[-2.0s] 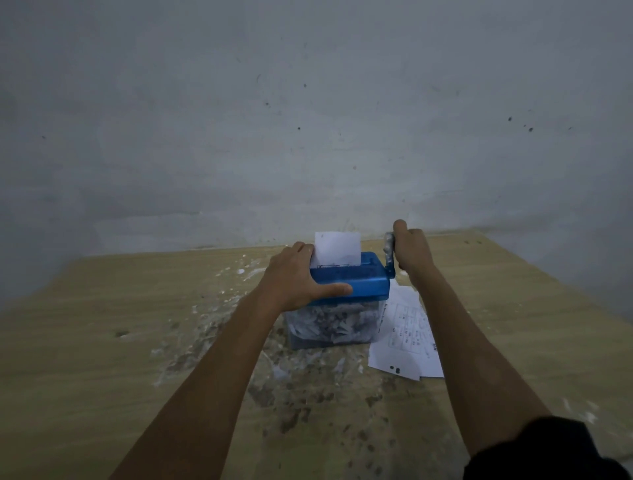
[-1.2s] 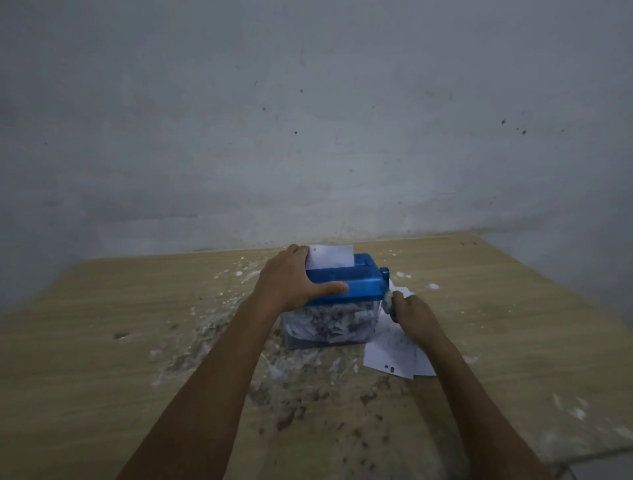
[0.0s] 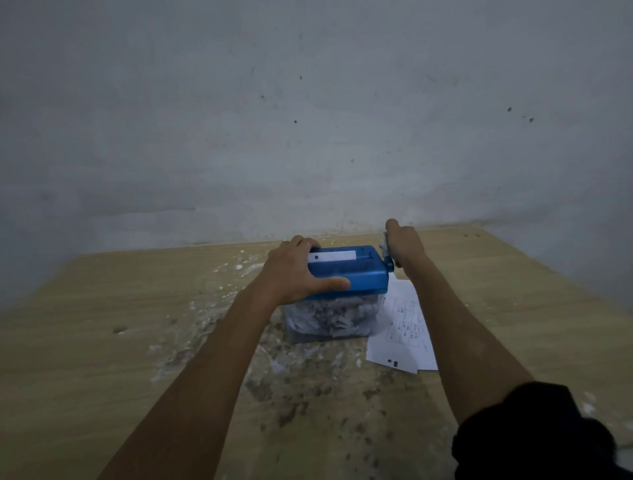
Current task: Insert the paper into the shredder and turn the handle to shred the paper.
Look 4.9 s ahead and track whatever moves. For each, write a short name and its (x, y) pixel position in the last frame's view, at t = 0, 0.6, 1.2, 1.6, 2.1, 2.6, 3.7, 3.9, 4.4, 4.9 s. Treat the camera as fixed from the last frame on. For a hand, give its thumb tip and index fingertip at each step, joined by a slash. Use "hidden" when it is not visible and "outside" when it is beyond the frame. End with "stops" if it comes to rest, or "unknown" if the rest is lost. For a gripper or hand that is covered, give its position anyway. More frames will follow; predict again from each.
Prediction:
shredder crank handle: (386, 247) (395, 282) (426, 275) (413, 248) (400, 274) (385, 295) (385, 295) (385, 295) (370, 284) (361, 277)
white paper sheet with printed table: (395, 328) (395, 328) (395, 328) (395, 328) (395, 328) (402, 330) (429, 325) (424, 293) (328, 228) (290, 179)
left hand: (347, 279)/(321, 248) (350, 278)/(320, 245) (352, 281)/(322, 248) (348, 279)/(323, 247) (352, 279)/(323, 247) (343, 288)/(319, 243) (317, 279)/(293, 250) (329, 259)/(319, 256) (310, 212)/(316, 205) (284, 177)/(289, 189)
right hand: (390, 223)/(383, 248) (393, 291)/(393, 290) (413, 257)/(410, 277) (409, 223)/(397, 248) (388, 280)/(386, 286) (400, 298)/(410, 311) (425, 288)/(422, 276) (414, 258)/(408, 251) (348, 210)/(340, 210) (363, 258)/(355, 267)

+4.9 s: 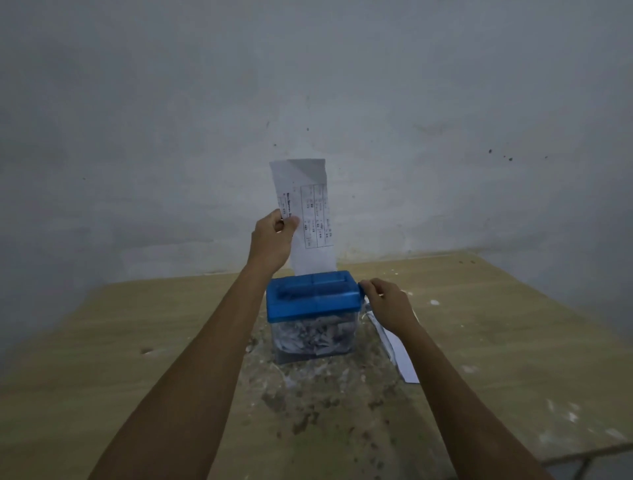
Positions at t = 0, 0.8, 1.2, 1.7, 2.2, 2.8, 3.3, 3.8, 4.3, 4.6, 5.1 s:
shredder crank handle: (363, 298) (364, 298) (366, 302) (370, 294) (368, 271) (363, 271) (370, 292) (375, 308) (374, 274) (368, 268) (371, 291)
white paper sheet with printed table: (305, 218) (317, 236) (323, 239) (328, 239) (326, 236) (325, 240) (329, 263) (329, 267) (327, 262) stops
left hand: (296, 214)/(300, 223) (306, 250)/(304, 257) (311, 254)/(303, 260) (317, 257)/(305, 263) (319, 256)/(306, 264) (321, 264)/(309, 257) (343, 295)/(312, 259) (343, 294)/(314, 265) stops
right hand: (365, 282)/(358, 290) (364, 300)/(359, 302) (366, 314)/(373, 328) (382, 274)/(384, 310) (378, 229)/(372, 264) (365, 246)/(365, 256) (362, 295)/(362, 297) (382, 317)/(381, 318) (386, 252)/(374, 277) (376, 244)/(367, 264) (372, 299)/(367, 301)

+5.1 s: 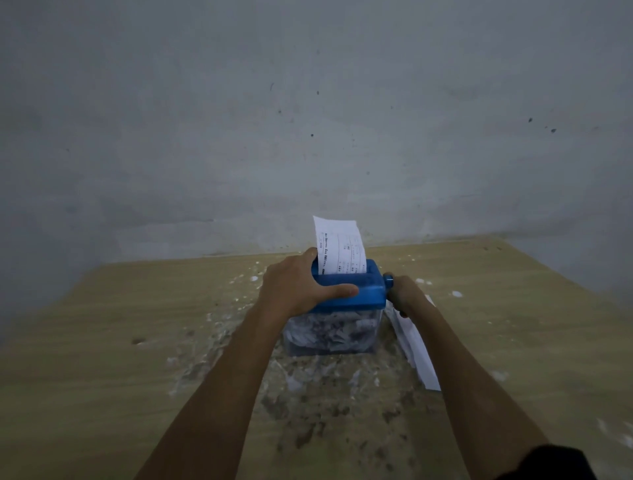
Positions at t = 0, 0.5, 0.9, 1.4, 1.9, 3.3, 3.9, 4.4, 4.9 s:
shredder crank handle: (389, 284) (393, 304) (400, 275) (387, 265) (390, 300) (390, 280) (396, 307) (399, 269) (389, 273)
white paper sheet with printed table: (340, 246) (342, 247) (347, 240) (347, 245) (348, 249) (347, 259) (348, 264) (348, 265) (347, 269)
right hand: (388, 291)/(382, 293) (405, 313)/(405, 319) (413, 259)/(406, 285) (391, 241)/(385, 264) (396, 307)/(393, 310) (389, 267)/(391, 278) (404, 314)/(405, 326) (418, 244)/(401, 266) (388, 249)/(384, 264)

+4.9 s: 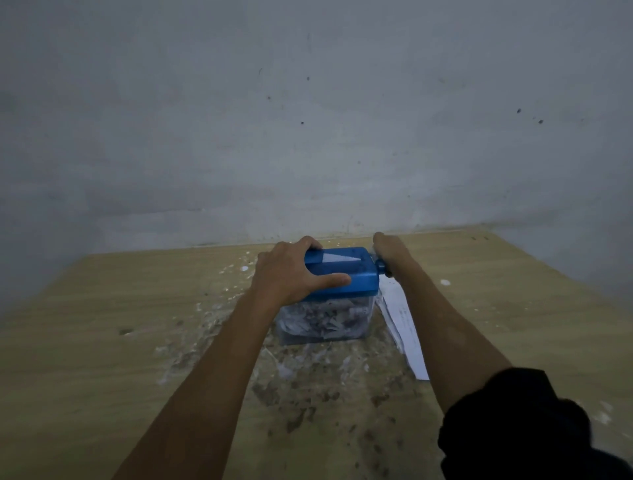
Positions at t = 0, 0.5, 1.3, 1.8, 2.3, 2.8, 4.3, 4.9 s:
shredder crank handle: (380, 261) (388, 292) (383, 272) (397, 278) (384, 243) (380, 254) stops
left hand: (348, 274)/(320, 250) (351, 273)/(322, 251) (352, 272)/(323, 250) (356, 273)/(324, 250) (357, 273)/(327, 250) (355, 274)/(325, 247) (336, 287)/(314, 249) (336, 287)/(314, 247)
right hand: (379, 238)/(375, 253) (398, 300)/(394, 312) (376, 265)/(376, 274) (407, 269)/(407, 291) (389, 213)/(381, 240) (393, 248)/(398, 278) (422, 322)/(436, 302) (425, 322)/(435, 295)

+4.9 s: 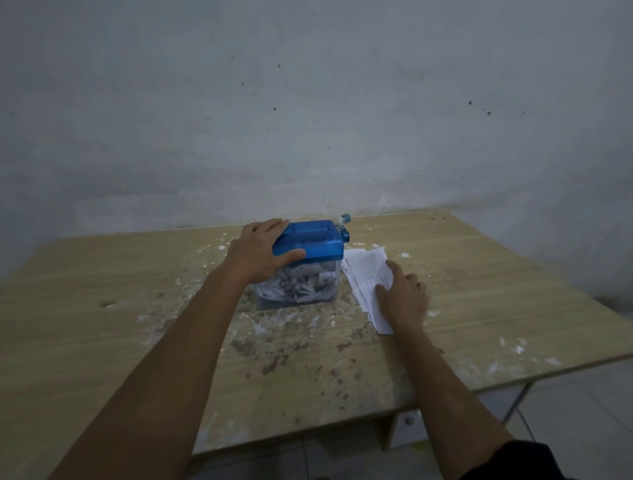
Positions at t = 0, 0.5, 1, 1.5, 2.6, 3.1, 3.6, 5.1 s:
shredder crank handle: (343, 226) (343, 226) (343, 226) (343, 226) (343, 226) (343, 226) (345, 227) (349, 252)
white paper sheet with printed text: (374, 288) (370, 288) (379, 281) (376, 330) (328, 215) (294, 164) (296, 172) (298, 227)
left hand: (304, 251)/(285, 221) (303, 251)/(284, 220) (305, 249)/(286, 220) (311, 249)/(302, 230) (305, 215)/(298, 230) (272, 161)/(278, 167) (274, 164)/(280, 172) (290, 223)/(284, 230)
right hand: (384, 286)/(393, 263) (388, 276)/(391, 277) (403, 244)/(408, 247) (352, 293)/(357, 276) (344, 179)/(351, 186) (355, 213)/(341, 206) (350, 229)/(342, 214) (348, 257)/(348, 260)

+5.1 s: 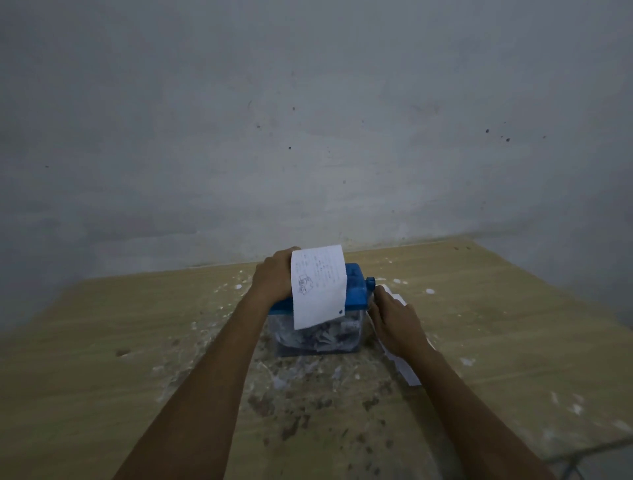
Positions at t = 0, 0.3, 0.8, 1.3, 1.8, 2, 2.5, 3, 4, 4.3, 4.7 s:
shredder crank handle: (371, 294) (372, 301) (377, 289) (375, 277) (372, 260) (370, 259) (376, 291) (379, 303) (380, 304) (381, 287) (381, 277)
white paper sheet with printed text: (318, 279) (316, 256) (325, 242) (337, 264) (317, 298) (333, 296) (331, 306) (318, 237) (323, 265) (321, 262) (324, 260)
left hand: (309, 266)/(302, 274) (303, 265)/(296, 259) (327, 251)/(304, 253) (330, 286)/(313, 258) (315, 280)/(312, 265) (322, 283)/(316, 263) (320, 281)/(314, 261) (314, 242)/(297, 273) (338, 289)/(306, 261) (337, 289)/(303, 249) (339, 292)/(306, 244)
right hand: (370, 299)/(370, 301) (374, 310)/(382, 330) (383, 274)/(393, 304) (385, 251)/(399, 288) (376, 227)/(378, 247) (373, 231)/(368, 251) (376, 306)/(374, 306) (379, 304)/(386, 322) (386, 302)/(383, 324) (390, 279)/(396, 298) (394, 257)/(390, 289)

